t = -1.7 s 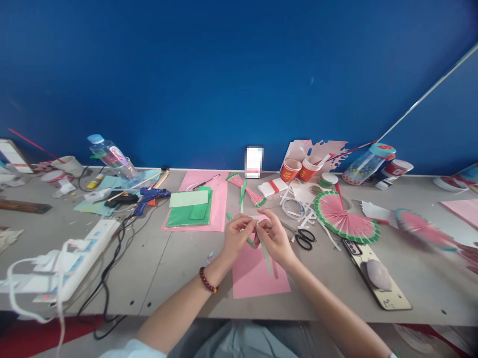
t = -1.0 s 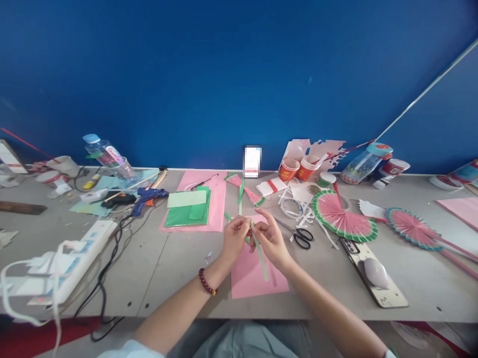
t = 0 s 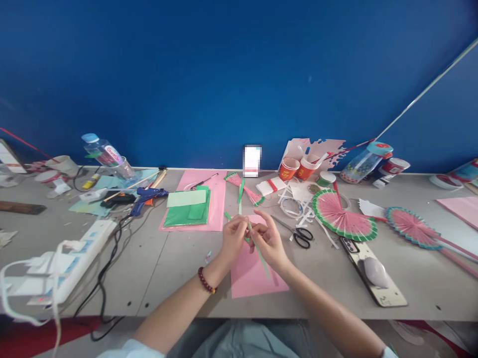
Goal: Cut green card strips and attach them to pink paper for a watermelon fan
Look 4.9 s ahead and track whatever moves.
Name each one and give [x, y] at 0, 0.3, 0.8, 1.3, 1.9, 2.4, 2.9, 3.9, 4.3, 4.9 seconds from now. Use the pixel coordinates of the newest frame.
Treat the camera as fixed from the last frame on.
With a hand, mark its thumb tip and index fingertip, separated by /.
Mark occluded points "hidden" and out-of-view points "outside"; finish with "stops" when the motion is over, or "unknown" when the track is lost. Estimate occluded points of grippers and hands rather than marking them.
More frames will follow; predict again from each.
light green card strip: [259, 252] [259, 251] [261, 252] [260, 255] [259, 248] [259, 235] [257, 229] stops
left hand: [250, 219]/[251, 233] [244, 214]/[254, 225] [253, 221]/[253, 230] [252, 220]/[252, 232] [256, 221]/[254, 222] [253, 217]/[253, 212] [252, 218]/[252, 221] [250, 219]/[251, 223] [252, 219]/[252, 224] [255, 221]/[256, 226]
right hand: [252, 230]/[254, 213] [255, 228]/[257, 212] [255, 227]/[257, 213] [254, 228]/[256, 214] [260, 223]/[259, 212] [258, 224]/[257, 218] [256, 224]/[257, 219] [258, 223]/[257, 221] stops

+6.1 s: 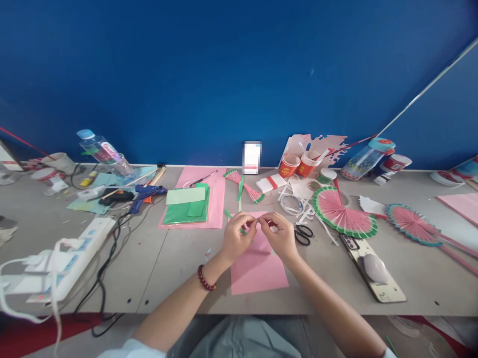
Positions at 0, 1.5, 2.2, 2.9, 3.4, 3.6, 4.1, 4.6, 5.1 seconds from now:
light green card strip: [261, 223] [262, 218] [259, 204] [249, 212] [252, 216] [255, 215] [262, 226] [258, 260] [261, 276]
white tape backing strip: hidden [270, 223] [336, 198] hidden hidden hidden hidden hidden hidden
left hand: [255, 222]/[257, 228] [251, 216]/[252, 221] [237, 206]/[237, 210] [237, 208]/[238, 211] [234, 212]/[242, 213] [239, 212]/[244, 207] [252, 221]/[256, 222] [239, 257]/[243, 255] [235, 279]/[242, 263]
right hand: [263, 221]/[258, 224] [275, 210]/[273, 214] [353, 193]/[351, 199] [265, 208]/[261, 202] [262, 219]/[260, 217] [266, 220]/[265, 219] [274, 230]/[271, 228] [275, 257]/[273, 258] [282, 272]/[279, 265]

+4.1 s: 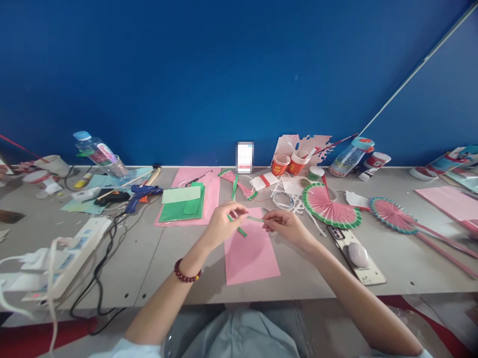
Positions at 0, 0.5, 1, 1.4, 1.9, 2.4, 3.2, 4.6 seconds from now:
light green card strip: [254, 219] [251, 251] [254, 266] [256, 275] [254, 259] [256, 291] [252, 263] [250, 241]
pink paper sheet: [250, 247] [250, 247] [250, 247] [250, 247] [250, 247] [250, 247] [248, 236] [244, 217]
left hand: [244, 214]/[248, 215] [233, 248]/[236, 247] [230, 269]/[236, 255] [238, 274]/[242, 265] [236, 282]/[247, 275] [250, 300]/[263, 287] [241, 265]/[244, 255] [236, 242]/[235, 231]
right hand: [265, 222]/[262, 221] [267, 248]/[265, 249] [274, 262]/[271, 256] [277, 266]/[272, 261] [274, 280]/[264, 268] [266, 283]/[254, 277] [269, 262]/[261, 257] [269, 240]/[263, 235]

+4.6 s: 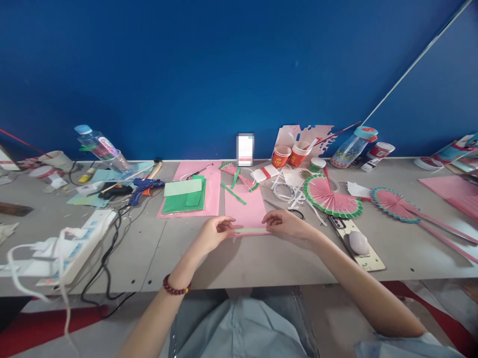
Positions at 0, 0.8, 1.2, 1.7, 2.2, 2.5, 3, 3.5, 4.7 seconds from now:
left hand: [237, 231]/[236, 221] [238, 229]/[237, 220] [238, 231]/[238, 220] [238, 232]/[239, 221] [238, 232]/[240, 222] [244, 232]/[244, 227] [241, 229]/[243, 229] stops

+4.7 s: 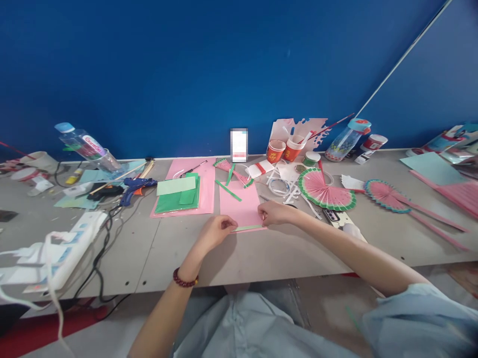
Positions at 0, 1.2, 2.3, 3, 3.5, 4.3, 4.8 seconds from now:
right hand: [266, 225]/[264, 221] [268, 222]/[268, 223] [267, 238]/[255, 229] [264, 239]/[254, 227] [256, 239]/[252, 228] [252, 241]/[248, 227] [252, 241]/[247, 228]

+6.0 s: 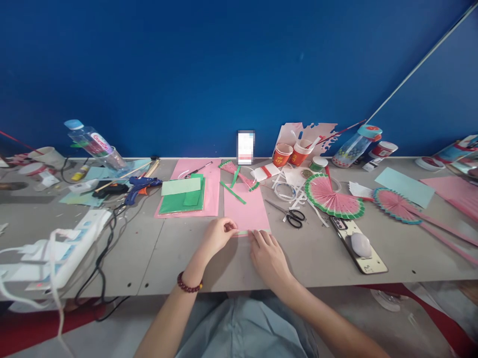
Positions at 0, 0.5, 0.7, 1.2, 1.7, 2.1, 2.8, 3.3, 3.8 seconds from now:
left hand: [238, 230]/[236, 231] [238, 230]/[236, 232] [238, 230]/[236, 231] [238, 230]/[236, 231] [237, 232]/[236, 230] [228, 228]/[226, 227] [233, 257]/[239, 235] [219, 250]/[223, 230] [227, 249]/[229, 232]
right hand: [256, 246]/[248, 232] [253, 245]/[246, 233] [253, 245]/[244, 235] [251, 246]/[242, 234] [246, 246]/[239, 235] [245, 249]/[238, 238] [245, 250]/[237, 236] stops

